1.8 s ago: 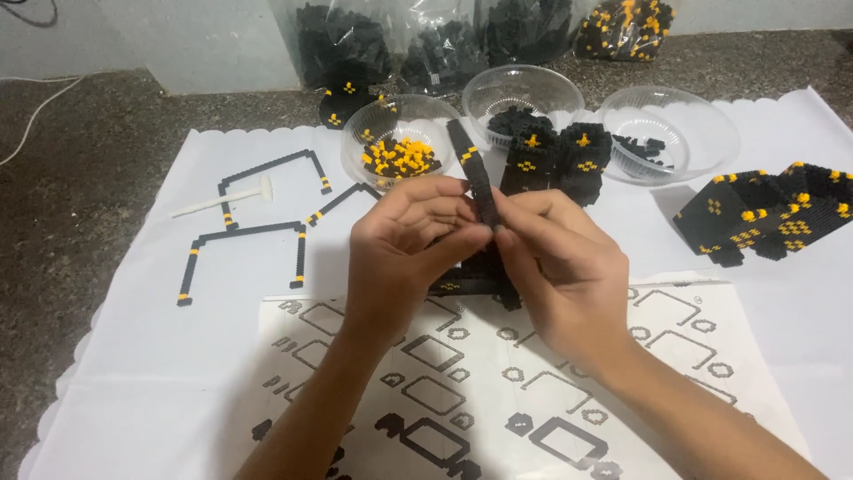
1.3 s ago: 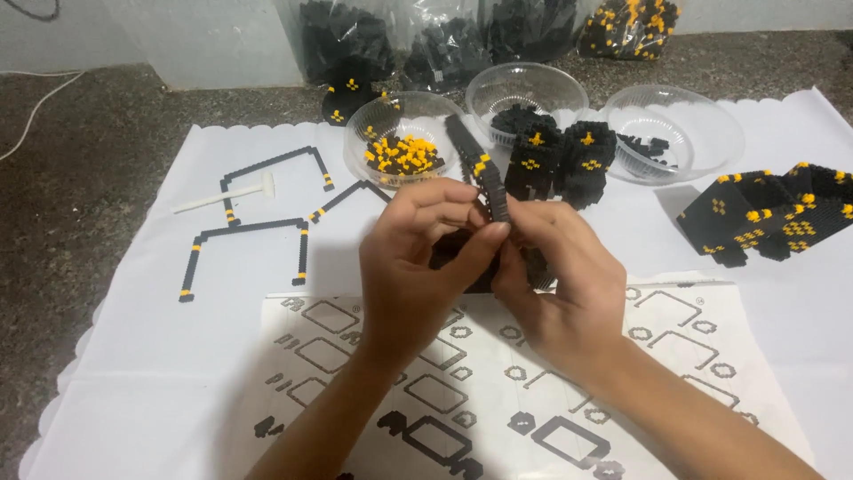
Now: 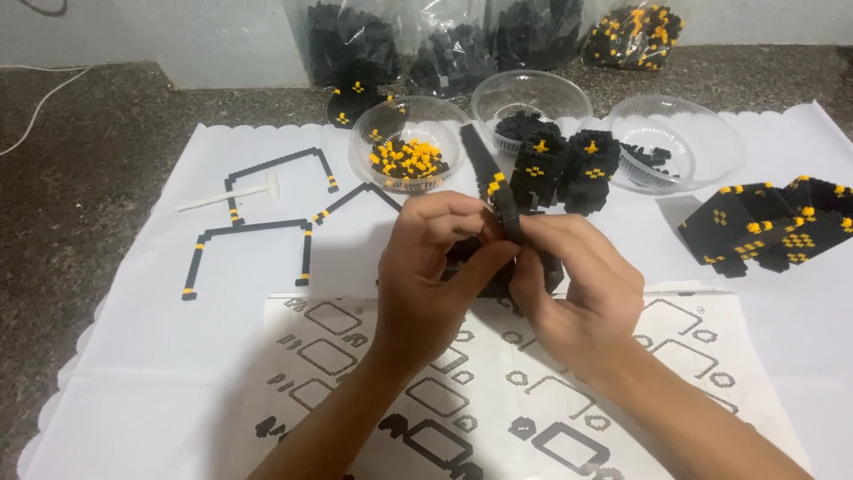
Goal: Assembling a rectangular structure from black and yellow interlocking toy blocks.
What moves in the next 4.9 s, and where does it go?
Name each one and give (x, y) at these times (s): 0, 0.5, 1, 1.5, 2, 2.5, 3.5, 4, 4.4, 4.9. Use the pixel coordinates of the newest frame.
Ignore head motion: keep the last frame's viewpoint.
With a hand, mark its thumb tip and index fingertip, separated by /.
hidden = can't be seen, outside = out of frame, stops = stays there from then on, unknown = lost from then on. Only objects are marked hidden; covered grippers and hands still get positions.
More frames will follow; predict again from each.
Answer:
black rectangular block frame with yellow accents: (504, 203) (487, 207) (491, 205) (491, 202) (491, 203) (497, 206) (499, 202) (501, 198) (522, 198) (522, 188)
left hand: (504, 251)/(485, 223) (477, 223)/(472, 215) (485, 227)/(476, 209) (485, 223)/(466, 192) (482, 219)/(479, 225) (490, 227)/(480, 230) (489, 228)/(477, 200) (494, 232)/(472, 217) (525, 283)/(511, 277) (521, 277)/(516, 255)
right hand: (529, 243)/(517, 224) (506, 253)/(511, 221) (500, 252)/(495, 235) (519, 233)/(509, 225) (512, 237)/(502, 225) (514, 243)/(509, 235) (518, 241)/(507, 234) (524, 240)/(509, 225) (562, 208)/(542, 165) (566, 236)/(549, 160)

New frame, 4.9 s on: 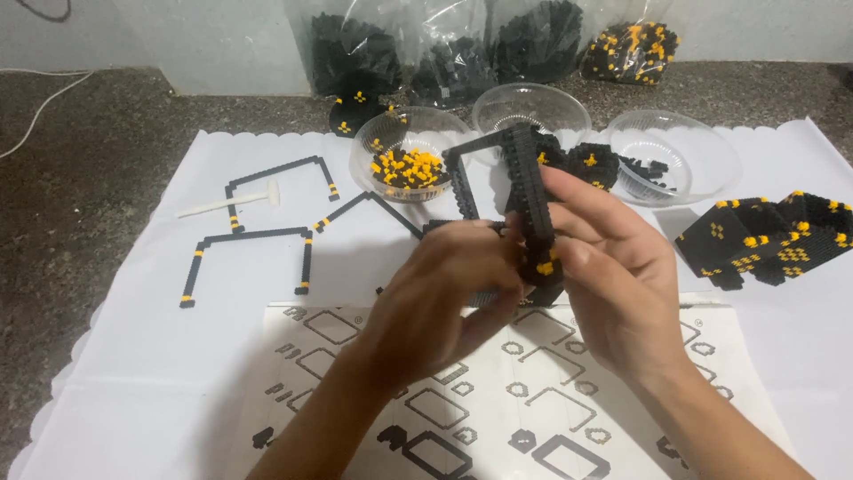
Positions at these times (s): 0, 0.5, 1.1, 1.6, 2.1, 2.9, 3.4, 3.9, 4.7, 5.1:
black rectangular block frame with yellow accents: (522, 203) (524, 201) (531, 209) (537, 208) (544, 198) (532, 182) (529, 195) (505, 190) (497, 201) (503, 219)
left hand: (521, 290)/(517, 269) (531, 282)/(494, 236) (533, 288)/(504, 245) (532, 292)/(510, 255) (521, 282)/(507, 254) (501, 263)/(498, 246) (512, 282)/(495, 237) (502, 265)/(482, 228) (483, 251)/(478, 223) (514, 268)/(498, 185)
right hand: (566, 251)/(549, 175) (551, 239)/(550, 173) (554, 248)/(555, 198) (561, 250)/(535, 208) (573, 240)/(525, 226) (572, 257)/(535, 203) (543, 229)/(535, 190) (513, 264)/(499, 220) (505, 266)/(498, 221) (526, 246)/(502, 199)

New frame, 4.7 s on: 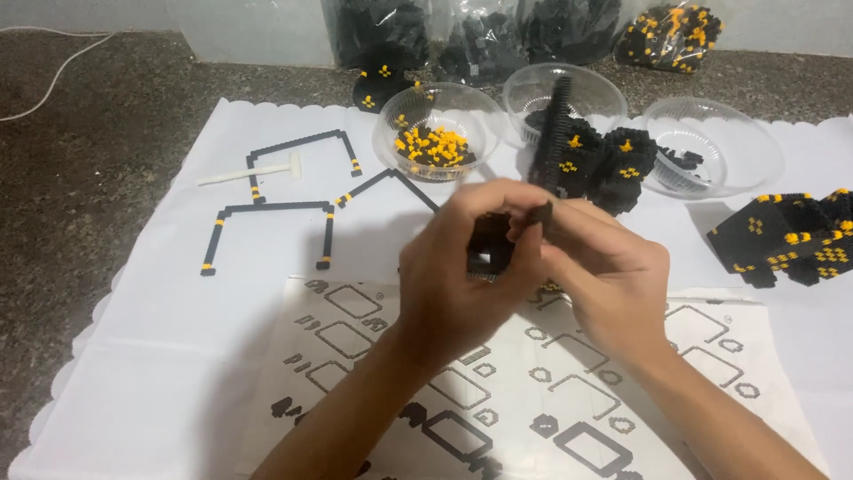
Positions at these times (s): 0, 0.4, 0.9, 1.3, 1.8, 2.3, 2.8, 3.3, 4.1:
black rectangular block frame with yellow accents: (542, 176) (547, 197) (585, 199) (589, 184) (581, 178) (587, 180) (595, 181) (602, 187) (602, 190)
left hand: (529, 227)/(529, 196) (557, 248)/(547, 159) (589, 288)/(577, 173) (548, 251)/(566, 206) (586, 259)/(579, 212) (601, 271)/(588, 223) (595, 269)/(592, 222) (591, 276)/(597, 217) (587, 273)/(591, 211)
right hand: (541, 247)/(537, 200) (569, 225)/(543, 177) (600, 217)/(597, 148) (589, 232)/(606, 157) (593, 244)/(596, 172) (613, 228)/(557, 183) (623, 226)/(558, 200) (633, 213)/(608, 142) (632, 213)/(619, 136)

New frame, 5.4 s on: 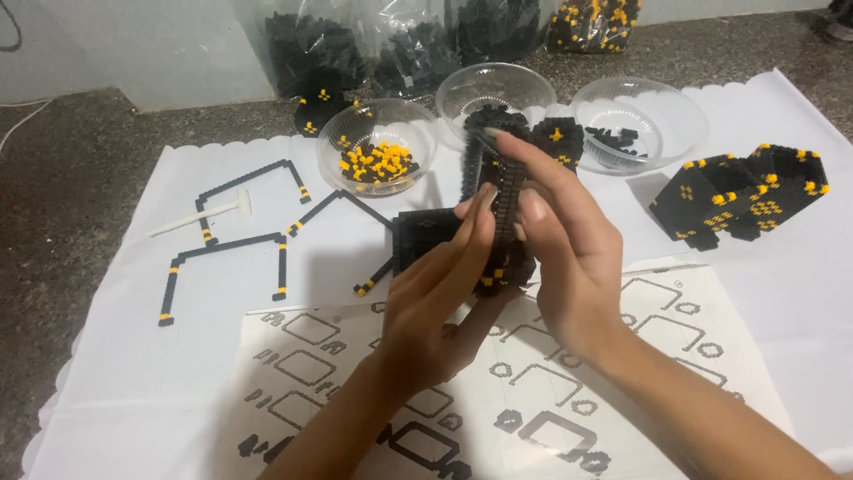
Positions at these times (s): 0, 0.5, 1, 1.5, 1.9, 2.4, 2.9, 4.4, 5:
black rectangular block frame with yellow accents: (505, 195) (511, 192) (509, 191) (494, 169) (494, 166) (479, 144) (462, 146) (445, 202) (444, 210)
left hand: (513, 276)/(489, 218) (517, 286)/(504, 228) (518, 290)/(510, 235) (495, 262)/(501, 237) (488, 266)/(509, 250) (453, 255)/(472, 232) (441, 240)/(465, 204) (437, 219)/(425, 198) (436, 226)/(430, 203)
right hand: (527, 201)/(502, 140) (533, 209)/(512, 143) (533, 217)/(510, 168) (547, 207)/(510, 158) (560, 222)/(524, 179) (545, 208)/(523, 124) (526, 208)/(522, 141) (457, 234)/(442, 212) (455, 231)/(445, 218)

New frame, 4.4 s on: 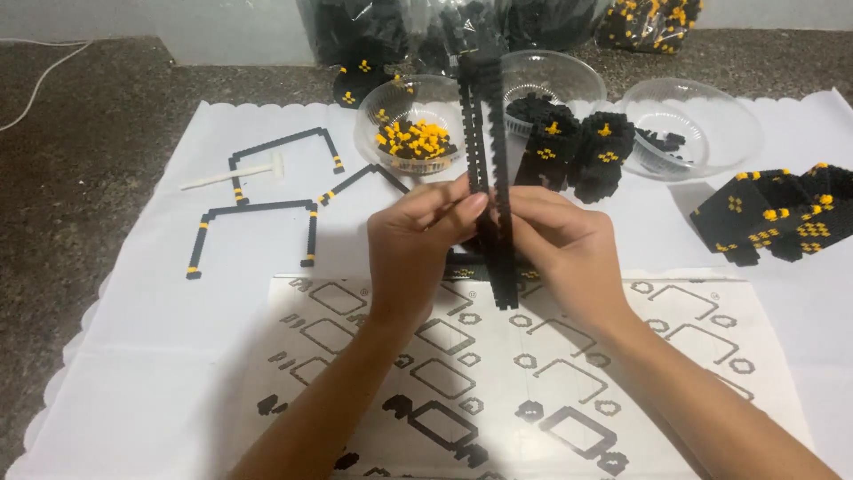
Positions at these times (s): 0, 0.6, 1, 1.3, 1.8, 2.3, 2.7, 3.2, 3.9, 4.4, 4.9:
black rectangular block frame with yellow accents: (493, 184) (492, 192) (580, 180) (552, 179) (511, 189) (559, 186) (533, 169) (580, 229) (540, 273) (537, 256) (507, 245)
left hand: (484, 200)/(471, 178) (484, 207)/(480, 182) (496, 212)/(491, 178) (495, 209)/(488, 176) (509, 229)/(501, 193) (504, 228)/(493, 186) (506, 235)/(486, 179) (534, 277)/(525, 252) (480, 212)/(491, 182) (475, 205)/(492, 177) (439, 198)/(451, 184)
right hand: (501, 218)/(488, 194) (501, 214)/(491, 200) (500, 214)/(497, 191) (509, 210)/(507, 186) (512, 219)/(509, 196) (509, 220)/(503, 198) (514, 196)/(521, 171) (541, 174)/(543, 152) (499, 222)/(507, 192) (563, 278)/(490, 187) (522, 322)/(511, 193)

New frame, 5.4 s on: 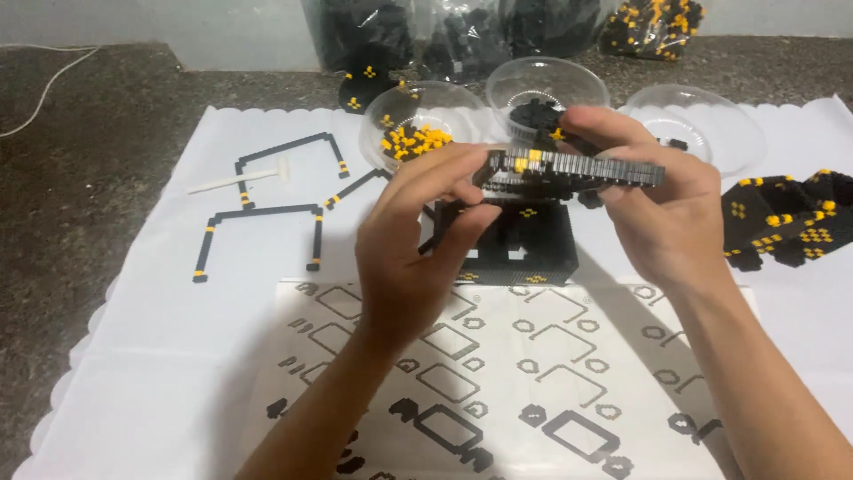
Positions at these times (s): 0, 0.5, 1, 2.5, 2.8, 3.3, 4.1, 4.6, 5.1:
black rectangular block frame with yellow accents: (566, 171) (590, 215) (551, 165) (546, 176) (546, 179) (520, 166) (512, 172) (532, 181) (540, 183)
left hand: (486, 202)/(474, 159) (515, 259)/(537, 205) (522, 242)/(511, 209) (532, 248)/(533, 216) (548, 270)/(523, 194) (529, 219)/(504, 205) (512, 228)/(510, 185) (529, 242)/(533, 213) (527, 247)/(541, 209)
right hand: (607, 190)/(608, 161) (622, 199)/(623, 192) (599, 177)/(600, 118) (575, 206)/(558, 155) (576, 207)/(561, 170) (536, 235)/(536, 192) (542, 227)/(534, 195) (562, 218)/(553, 176) (568, 229)/(556, 169)

